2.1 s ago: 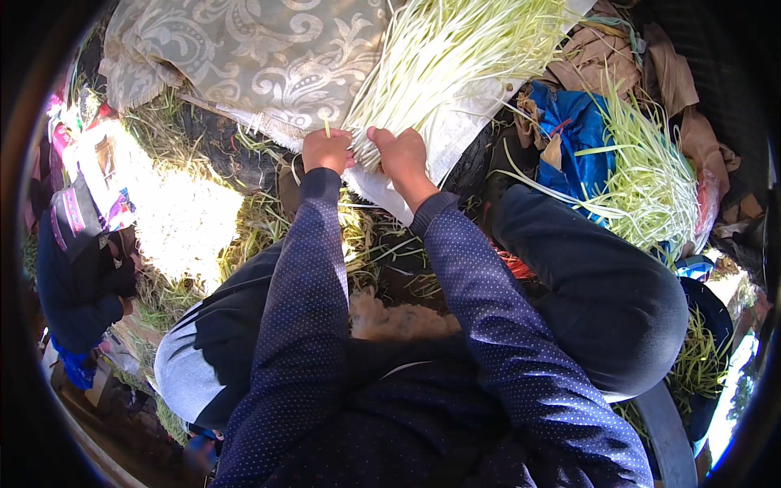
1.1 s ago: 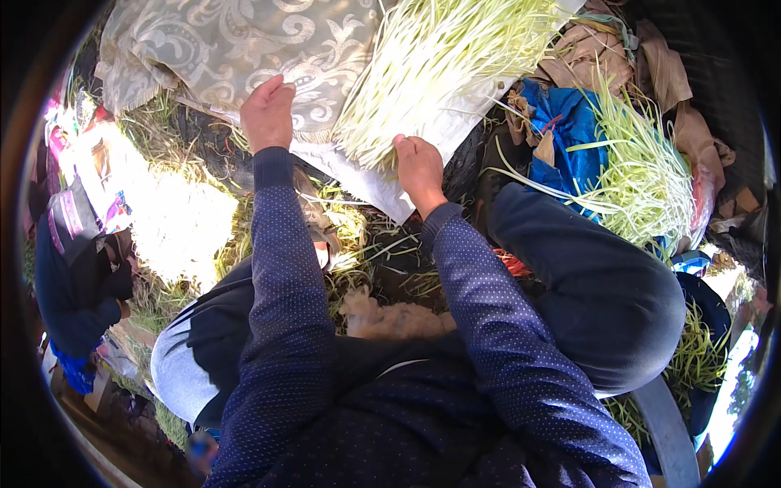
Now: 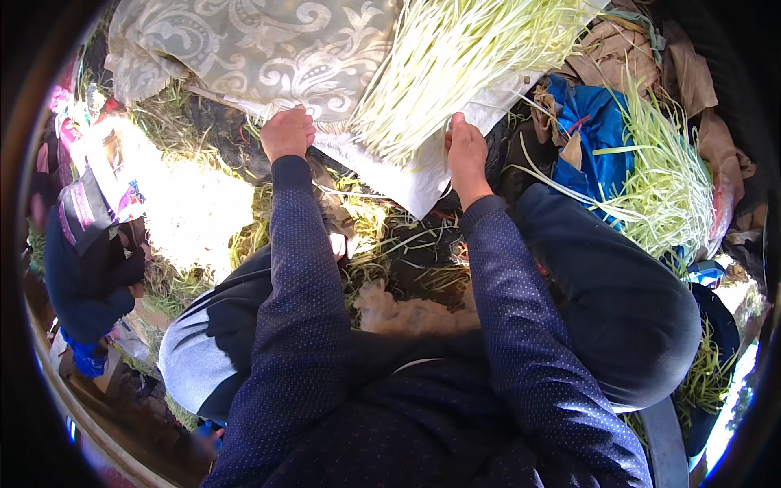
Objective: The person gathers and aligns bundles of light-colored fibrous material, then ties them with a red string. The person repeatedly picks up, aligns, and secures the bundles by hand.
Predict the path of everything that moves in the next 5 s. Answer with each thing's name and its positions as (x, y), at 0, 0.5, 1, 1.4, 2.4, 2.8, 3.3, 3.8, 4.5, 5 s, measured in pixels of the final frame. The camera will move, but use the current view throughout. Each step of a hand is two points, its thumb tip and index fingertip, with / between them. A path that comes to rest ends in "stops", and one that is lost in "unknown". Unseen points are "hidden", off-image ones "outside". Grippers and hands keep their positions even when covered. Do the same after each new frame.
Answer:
bundle of pale yellow-green stalks: (449, 59) (449, 59) (449, 59) (449, 59) (449, 59) (449, 59) (449, 59) (449, 59) (449, 59) (467, 65)
single pale stalk: (356, 194) (360, 193) (325, 180) (274, 150) (436, 73) (432, 99) (448, 77) (466, 49) (469, 66) hidden
left hand: (303, 109)/(305, 111) (341, 180)/(340, 185) (284, 159)/(286, 156) (246, 123)/(253, 116) (358, 107)/(354, 94) (409, 120)/(418, 113) (391, 124)/(395, 126) (373, 108)/(380, 107) (405, 113)/(400, 116) (406, 116)/(392, 105)
right hand: (456, 116)/(448, 130) (446, 120)/(440, 129) (462, 113)/(461, 121) (421, 99)/(417, 92) (480, 37)/(466, 34) (445, 70)/(435, 73) (473, 45)/(461, 46) (537, 9)/(526, 7) outside (470, 113)/(465, 119)

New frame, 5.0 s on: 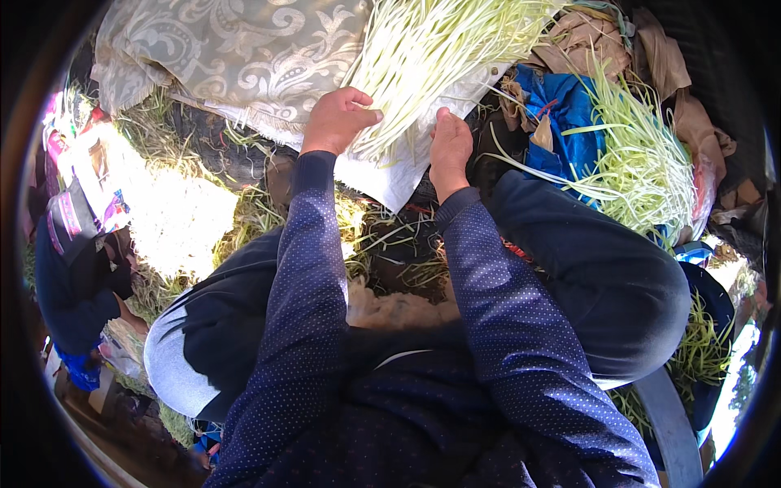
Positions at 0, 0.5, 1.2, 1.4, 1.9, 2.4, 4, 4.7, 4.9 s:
bundle of pale yellow-green stalks: (427, 54) (428, 49) (433, 47) (435, 43) (447, 35) (466, 31) (231, 480) outside outside
left hand: (378, 113)/(364, 104) (390, 98)/(365, 84) (389, 99)/(376, 99) (390, 98)/(378, 98) (391, 98)/(387, 101) (381, 93)/(380, 100) (106, 332)/(226, 278) (222, 468)/(152, 351) (252, 427)/(197, 310)
right hand: (441, 108)/(437, 115) (385, 111)/(395, 113) (381, 110)/(381, 100) (380, 110)/(381, 101) (385, 108)/(378, 98) (380, 106)/(375, 98) (263, 420)/(243, 317) outside outside

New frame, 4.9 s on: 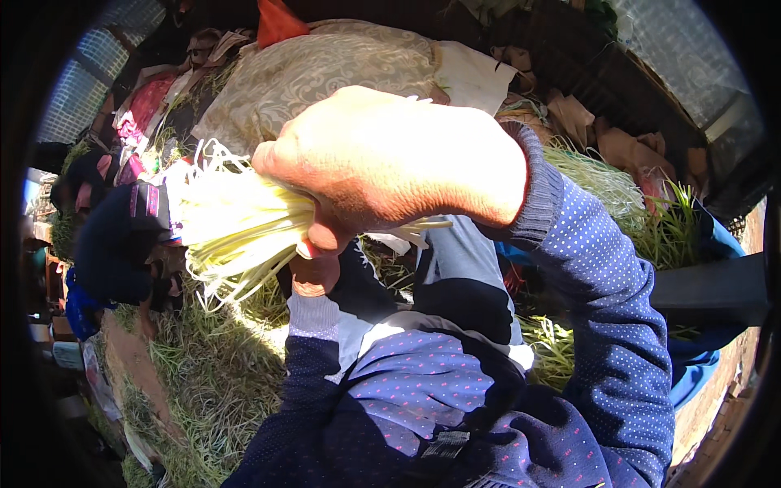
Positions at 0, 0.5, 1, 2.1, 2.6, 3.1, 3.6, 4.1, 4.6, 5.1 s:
bundle of pale yellow-green stalks: (275, 213) (367, 221) (372, 229) (362, 229) (360, 237) (361, 268) (379, 262) (378, 274) (379, 274) (383, 264)
left hand: (296, 223)/(298, 185) (461, 240)/(423, 168) (431, 239)/(435, 205) (342, 184)/(329, 192) (312, 207)/(303, 213) (299, 258)/(302, 250) (385, 311)/(356, 226) (387, 303)/(361, 234) (388, 306)/(359, 232) (388, 308)/(360, 219)
right hand: (321, 227)/(301, 181) (431, 232)/(382, 169) (451, 255)/(407, 186) (433, 261)/(399, 188) (429, 248)/(407, 195) (442, 266)/(401, 218) (433, 257)/(410, 218) (407, 237)/(392, 209) (406, 239)/(389, 228) (453, 159)/(448, 159)

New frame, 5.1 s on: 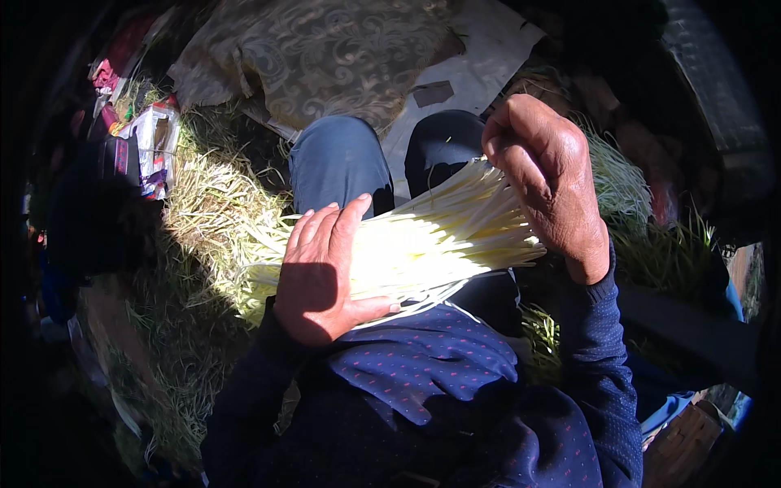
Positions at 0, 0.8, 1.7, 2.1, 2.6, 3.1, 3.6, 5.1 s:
bundle of pale yellow-green stalks: (388, 254) (392, 257) (391, 255) (393, 255) (393, 256) (394, 256) (403, 246) (397, 249)
left hand: (389, 303)/(364, 197) (392, 303)/(377, 219) (393, 306)/(377, 219) (392, 303)/(378, 217) (394, 303)/(376, 217) (389, 300)/(373, 217) (383, 298)/(369, 218) (393, 318)/(364, 206)
right hand: (503, 147)/(496, 145) (455, 204)/(439, 198) (584, 110)/(575, 99) (509, 212)/(496, 185) (486, 222)/(487, 208) (587, 125)/(591, 119) (518, 170)/(502, 149) (499, 181)/(490, 181)

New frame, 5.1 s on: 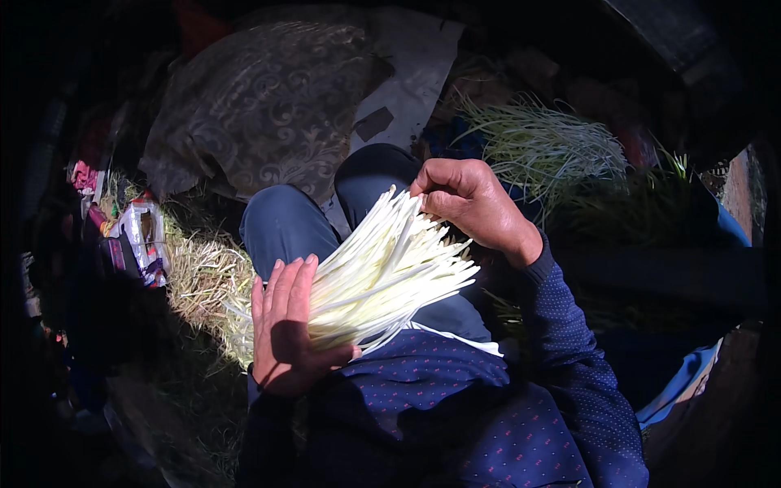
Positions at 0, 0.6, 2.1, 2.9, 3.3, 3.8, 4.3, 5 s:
left hand: (362, 352)/(309, 261) (387, 333)/(344, 232) (399, 313)/(364, 225) (399, 313)/(360, 218) (404, 308)/(361, 219) (406, 307)/(362, 215) (404, 311)/(363, 215) (399, 319)/(366, 218)
right hand: (424, 199)/(416, 201) (458, 211)/(393, 154) (418, 255)/(364, 186) (409, 282)/(365, 180) (362, 309)/(350, 194) (452, 223)/(408, 159) (452, 278)/(420, 200) (491, 212)/(465, 205)

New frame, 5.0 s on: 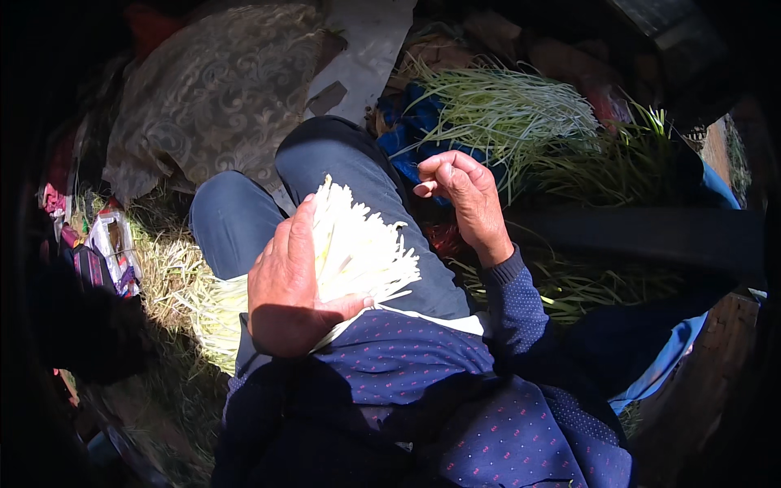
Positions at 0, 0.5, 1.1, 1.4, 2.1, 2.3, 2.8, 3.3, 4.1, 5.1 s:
bundle of pale yellow-green stalks: (307, 274) (312, 270) (316, 263) (313, 265) (312, 267) (306, 271) (299, 276) (305, 270) (304, 270) (281, 298)
red string: hidden hidden hidden hidden hidden hidden hidden hidden (459, 162) (346, 206)
left hand: (357, 301)/(309, 196) (360, 299)/(306, 201) (384, 301)/(310, 196) (380, 301)/(306, 199) (373, 299)/(308, 200) (369, 296)/(314, 197) (378, 300)/(314, 198) (376, 296)/(315, 198) (370, 299)/(316, 199) (310, 196)/(316, 173)
right hand: (448, 177)/(421, 172) (455, 230)/(454, 227) (455, 226)/(458, 228) (454, 224)/(452, 225) (455, 226)/(455, 230) (458, 226)/(456, 230) (456, 231)/(446, 231) (443, 230)/(446, 227) (463, 189)/(461, 190) (375, 204)/(377, 191)

